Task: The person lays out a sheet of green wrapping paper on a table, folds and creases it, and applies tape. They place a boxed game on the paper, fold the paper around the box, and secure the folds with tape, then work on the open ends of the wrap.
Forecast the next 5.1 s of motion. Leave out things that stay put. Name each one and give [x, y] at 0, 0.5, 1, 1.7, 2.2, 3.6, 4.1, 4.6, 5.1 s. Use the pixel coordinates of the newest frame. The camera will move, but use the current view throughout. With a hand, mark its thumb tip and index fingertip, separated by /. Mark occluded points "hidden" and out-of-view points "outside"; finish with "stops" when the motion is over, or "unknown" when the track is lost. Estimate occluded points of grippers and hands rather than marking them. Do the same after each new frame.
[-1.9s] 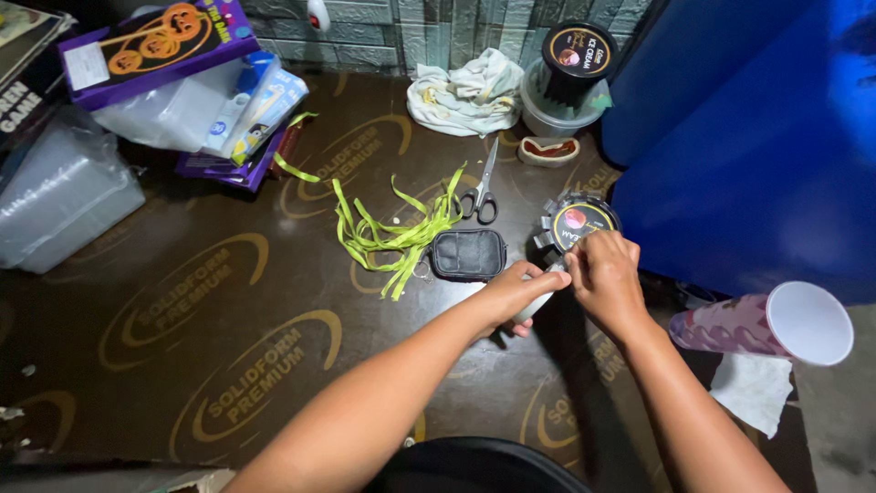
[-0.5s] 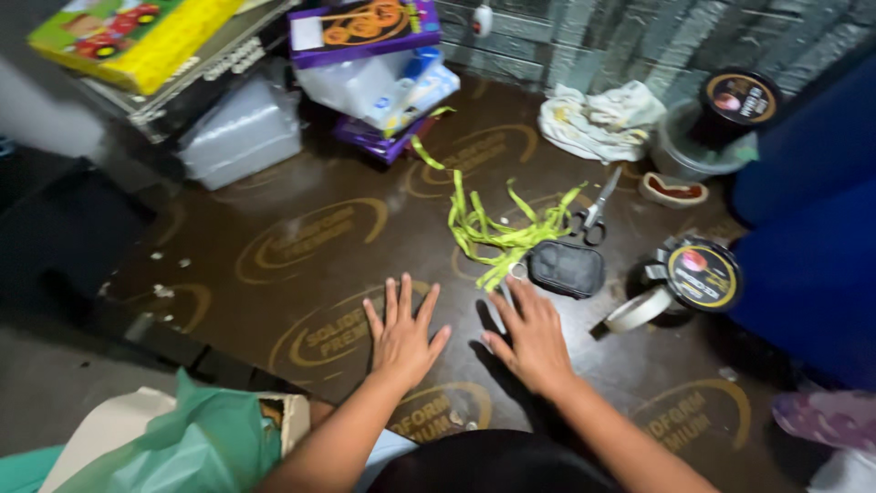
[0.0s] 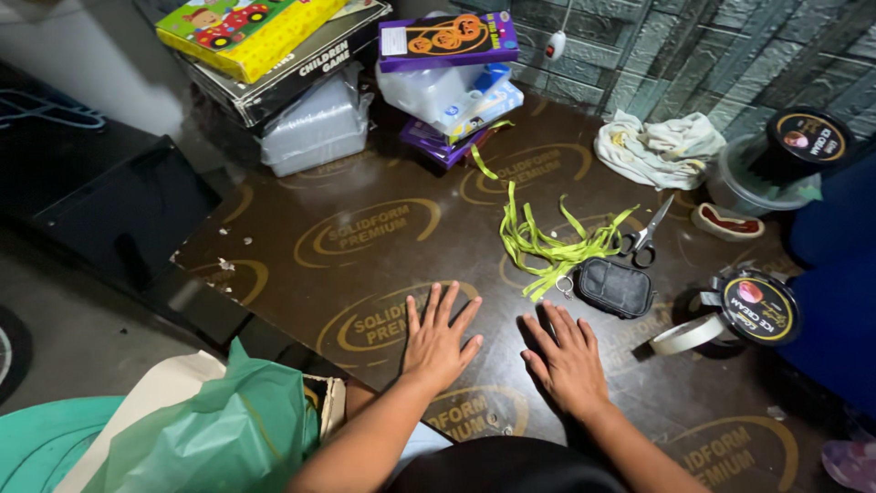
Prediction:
green wrapping paper sheet with gold edge: [219, 431] [219, 431] [219, 431] [233, 463] [221, 470] [418, 283] [389, 272] [397, 271] [390, 291]
bunch of lime green ribbons: [558, 244] [558, 244] [558, 244] [558, 244] [558, 244] [558, 244] [572, 245] [577, 229] [571, 233]
small black zip pouch: [612, 286] [612, 286] [612, 286] [612, 286] [612, 286] [612, 286] [612, 286] [636, 268] [638, 271]
left hand: [479, 339]/[477, 298] [471, 339]/[471, 304] [406, 377]/[399, 342] [223, 429]/[227, 400] [222, 382]/[220, 383] [419, 326]/[401, 292] [455, 354]/[435, 306] [444, 360]/[434, 311] [423, 338]/[411, 323]
right hand: [524, 354]/[527, 316] [523, 352]/[524, 317] [496, 344]/[498, 312] [299, 434]/[285, 407] [275, 439]/[261, 409] [504, 338]/[504, 303] [527, 315]/[530, 289] [549, 261]/[561, 242] [508, 303]/[530, 254]

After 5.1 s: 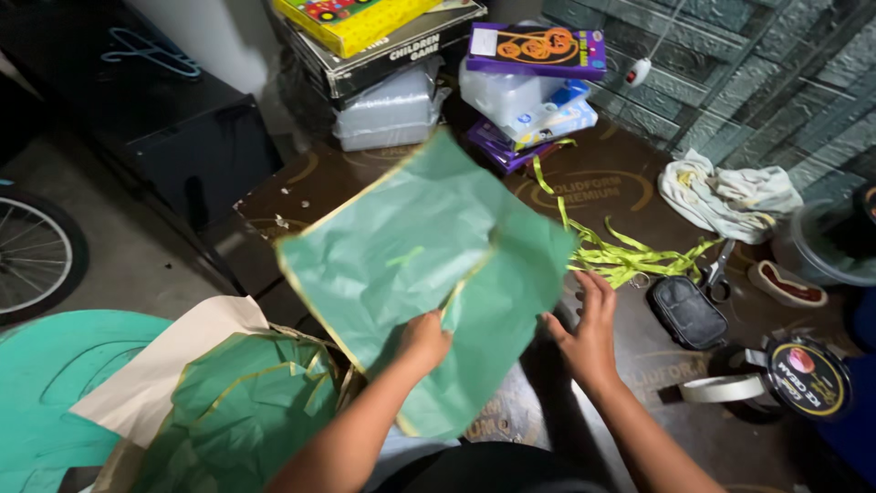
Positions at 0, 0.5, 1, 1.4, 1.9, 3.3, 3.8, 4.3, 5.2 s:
green wrapping paper sheet with gold edge: [424, 281] [423, 259] [479, 221] [466, 249] [448, 253] [474, 315] [456, 304] [450, 290] [497, 299]
bunch of lime green ribbons: [627, 256] [627, 256] [627, 256] [627, 256] [627, 256] [627, 256] [627, 256] [655, 199] [645, 213]
short lime green ribbon piece: hidden hidden hidden hidden hidden [433, 245] [415, 265] stops
left hand: [451, 332]/[441, 315] [474, 272]/[473, 253] [312, 197]/[362, 210] [381, 179]/[395, 191] [417, 250]/[387, 202] [365, 261]/[358, 235] [416, 279]/[406, 235] [471, 315]/[481, 270] [489, 293]/[484, 253]
right hand: [546, 316]/[580, 272] [546, 317]/[542, 299] [641, 288]/[623, 273] [617, 312]/[601, 306] [604, 286]/[562, 297] [602, 321]/[586, 297] [581, 295]/[577, 296] [611, 246]/[611, 213] [499, 273]/[502, 242]

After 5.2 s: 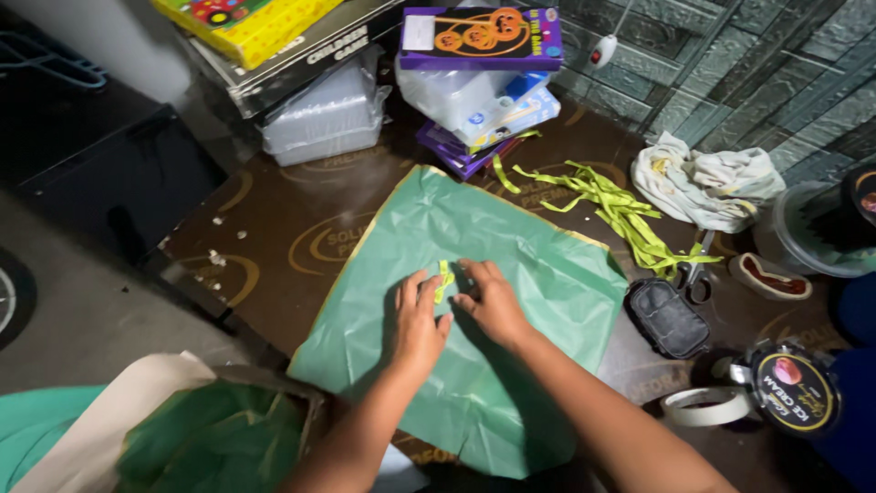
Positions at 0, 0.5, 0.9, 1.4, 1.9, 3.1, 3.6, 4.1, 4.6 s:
short lime green ribbon piece: [443, 279] [438, 296] [486, 277] [508, 362] [508, 397] [572, 278] hidden hidden hidden
small black zip pouch: [667, 318] [667, 318] [667, 318] [667, 318] [667, 318] [667, 318] [667, 318] [701, 311] [703, 333]
left hand: [450, 319]/[439, 278] [438, 347]/[422, 301] [437, 349]/[422, 298] [484, 341]/[490, 331] [489, 381]/[490, 371] [524, 260]/[526, 252] [524, 270]/[521, 237] [497, 328]/[501, 301] [437, 316]/[443, 293]
right hand: [459, 297]/[460, 263] [451, 288]/[453, 286] [504, 277]/[502, 281] [532, 376]/[524, 373] [517, 429]/[520, 401] [638, 288]/[639, 286] [605, 305]/[631, 285] [630, 292]/[653, 279] [511, 361]/[523, 332]

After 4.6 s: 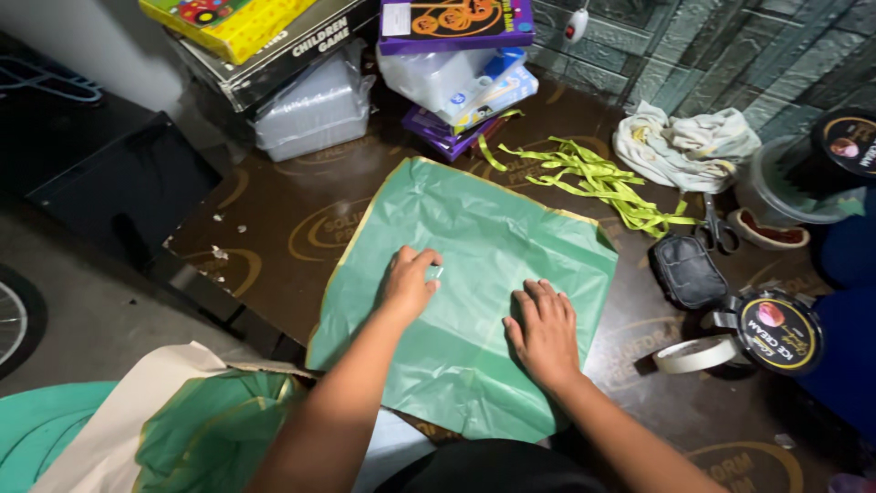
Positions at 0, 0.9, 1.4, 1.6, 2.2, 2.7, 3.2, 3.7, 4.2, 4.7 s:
small scrap of clear tape: [434, 273] [434, 273] [434, 273] hidden hidden hidden [422, 260] stops
left hand: [434, 286]/[438, 263] [438, 273]/[428, 258] [441, 271]/[430, 260] [428, 277]/[425, 258] [420, 261]/[419, 249] [431, 268]/[423, 257] [422, 257]/[414, 258] [436, 262]/[421, 249] [423, 254]/[415, 252] [420, 255]/[419, 254]

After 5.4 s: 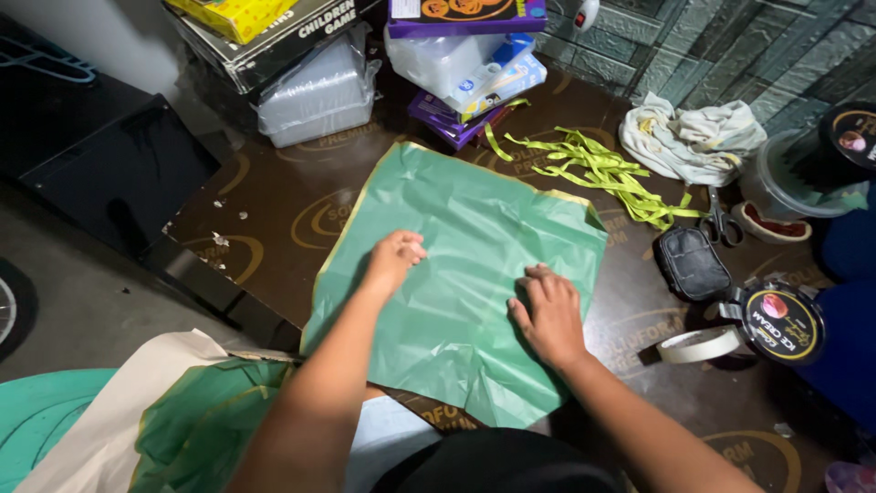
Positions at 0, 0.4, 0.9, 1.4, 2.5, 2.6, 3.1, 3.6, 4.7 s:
green wrapping paper sheet with gold edge: [458, 278] [458, 278] [458, 278] [458, 278] [458, 278] [458, 278] [458, 278] [458, 278] [476, 253]
small scrap of clear tape: [431, 249] [433, 248] [431, 244] [506, 268] [714, 417] [737, 426] [819, 468] [831, 442] [801, 439]
left hand: [417, 247]/[422, 238] [429, 284]/[431, 243] [426, 280]/[426, 240] [428, 283]/[426, 239] [698, 414]/[682, 413] [720, 412]/[700, 415] [814, 455]/[760, 465] [795, 449]/[754, 446] [484, 376]/[521, 325]
right hand: [513, 302]/[521, 281] [483, 267]/[489, 255] [435, 243]/[443, 242] [517, 256]/[520, 255] [728, 408]/[694, 413] [741, 432]/[730, 421] [813, 462]/[796, 463] [823, 436]/[838, 454] [574, 330]/[569, 309]

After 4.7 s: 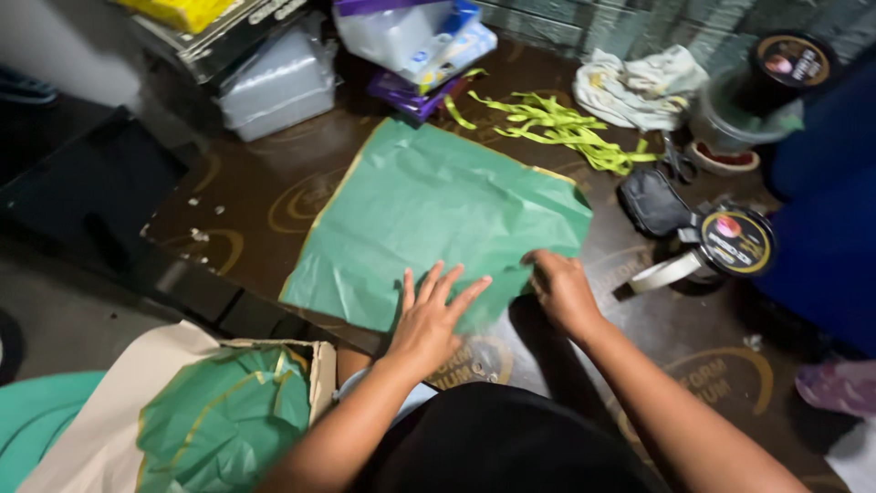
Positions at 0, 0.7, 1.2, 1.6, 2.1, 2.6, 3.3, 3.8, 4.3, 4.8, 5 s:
green wrapping paper sheet with gold edge: [438, 226] [413, 233] [398, 221] [407, 214] [457, 215] [412, 224] [423, 232] [416, 239] [424, 221] stops
left hand: [456, 337]/[484, 281] [461, 273]/[447, 247] [384, 274]/[415, 249] [409, 264]/[396, 233] [445, 281]/[479, 247] [372, 282]/[414, 264] [492, 296]/[478, 242] [471, 302]/[482, 264] [496, 343]/[509, 262] [393, 327]/[424, 329] [380, 332]/[421, 337]
right hand: [536, 281]/[528, 261] [464, 292]/[487, 248] [575, 234]/[565, 221] [558, 235]/[555, 217] [535, 244]/[497, 245] [588, 223]/[559, 228] [561, 247]/[562, 237] [544, 271]/[545, 259] [545, 243]/[548, 239] [616, 232]/[608, 209] [577, 237]/[600, 185]

